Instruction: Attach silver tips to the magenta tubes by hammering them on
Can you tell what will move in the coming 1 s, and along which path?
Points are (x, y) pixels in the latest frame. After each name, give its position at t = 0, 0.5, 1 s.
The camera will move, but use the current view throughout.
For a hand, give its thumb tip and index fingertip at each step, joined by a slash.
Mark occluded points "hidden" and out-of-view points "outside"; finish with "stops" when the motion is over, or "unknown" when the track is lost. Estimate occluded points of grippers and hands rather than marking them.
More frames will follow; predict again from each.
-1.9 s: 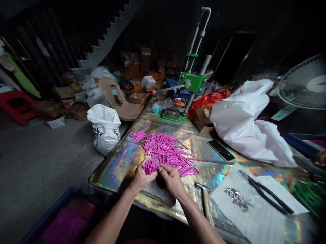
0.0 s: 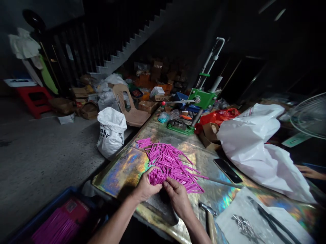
bundle of magenta tubes: (156, 177) (154, 180) (151, 186)
left hand: (161, 184)/(161, 171) (161, 188)/(158, 178) (161, 192)/(154, 187)

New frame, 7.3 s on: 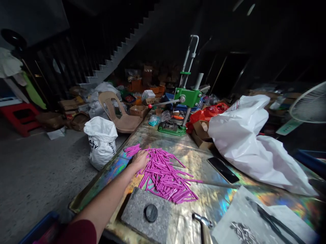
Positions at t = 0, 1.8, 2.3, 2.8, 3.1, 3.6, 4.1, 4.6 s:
left hand: (148, 158)/(149, 154) (144, 165)/(151, 162) (146, 166)/(151, 163) outside outside/(173, 228) outside outside outside

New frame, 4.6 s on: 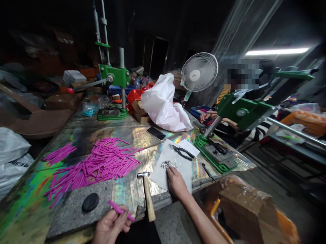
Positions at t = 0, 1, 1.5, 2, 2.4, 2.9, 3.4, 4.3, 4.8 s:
magenta tube: (121, 211) (121, 215) (119, 214) (101, 219) (98, 222) (102, 222) (91, 221) (54, 215) (60, 212)
small silver tip: hidden hidden hidden (127, 221) (124, 225) (123, 227) (114, 225) hidden hidden
left hand: (131, 211)/(129, 210) (130, 215)/(129, 215) (129, 212)/(129, 214) (115, 213)/(118, 214) (113, 216)/(116, 217) (116, 215)/(119, 218) (103, 214)/(107, 215) (75, 207)/(76, 208) (77, 208)/(80, 208)
right hand: (170, 175)/(164, 172) (171, 180)/(169, 183) (164, 187)/(165, 193) (130, 219)/(132, 221) (127, 223)/(129, 223) (125, 225)/(128, 221) (124, 217)/(126, 210) (149, 207)/(151, 202) (147, 206)/(152, 197)

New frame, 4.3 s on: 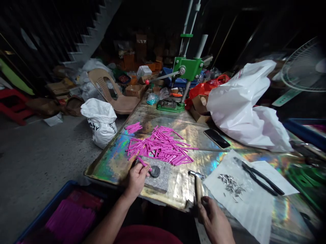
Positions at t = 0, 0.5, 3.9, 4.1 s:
magenta tube: (143, 163) (145, 164) (117, 163) (117, 163)
magenta tube: hidden hidden (160, 187) (170, 198)
left hand: (149, 166)/(150, 167) (149, 167)/(151, 168) (146, 184)/(151, 190) (163, 195)/(165, 197)
right hand: (199, 203)/(200, 200) (197, 202)/(201, 196) (183, 197)/(180, 185) (180, 199)/(177, 207)

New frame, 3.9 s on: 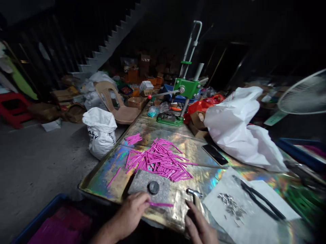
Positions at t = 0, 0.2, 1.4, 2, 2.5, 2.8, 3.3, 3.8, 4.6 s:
magenta tube: (160, 205) (172, 218) (180, 209) (174, 206) (173, 208) (174, 209) (163, 196) (143, 177) (146, 178)
wooden-handled hammer: (197, 204) (199, 207) (199, 207) (199, 207) (199, 207) (199, 207) (199, 207) (199, 207) (199, 211)
small silver tip: hidden hidden hidden (187, 225) (185, 227) (185, 229) (173, 212) hidden hidden
left hand: (146, 201)/(151, 208) (163, 215)/(164, 217) (184, 210)/(179, 214) (178, 206)/(176, 208) (177, 207)/(176, 211) (178, 210)/(177, 214) (166, 196)/(164, 197) (147, 177)/(145, 178) (149, 182)/(151, 184)
right hand: (183, 218)/(180, 204) (181, 220)/(177, 229) (227, 211)/(223, 214) (190, 225)/(189, 228) (188, 227)/(190, 231) (188, 227)/(190, 230) (189, 221)/(185, 214) (190, 227)/(189, 229) (203, 223)/(203, 224)

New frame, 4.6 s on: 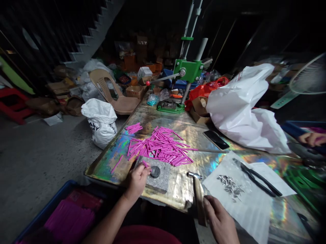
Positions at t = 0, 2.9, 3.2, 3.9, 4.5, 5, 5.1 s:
magenta tube: (146, 164) (116, 163) stops
magenta tube: hidden hidden hidden (139, 162) (175, 189) (173, 193) (173, 193)
left hand: (149, 167)/(151, 169) (118, 161)/(118, 164) (130, 151)/(128, 150) (141, 164)/(144, 163) (184, 201)/(180, 201) (179, 198)/(175, 197) (179, 198)/(176, 198)

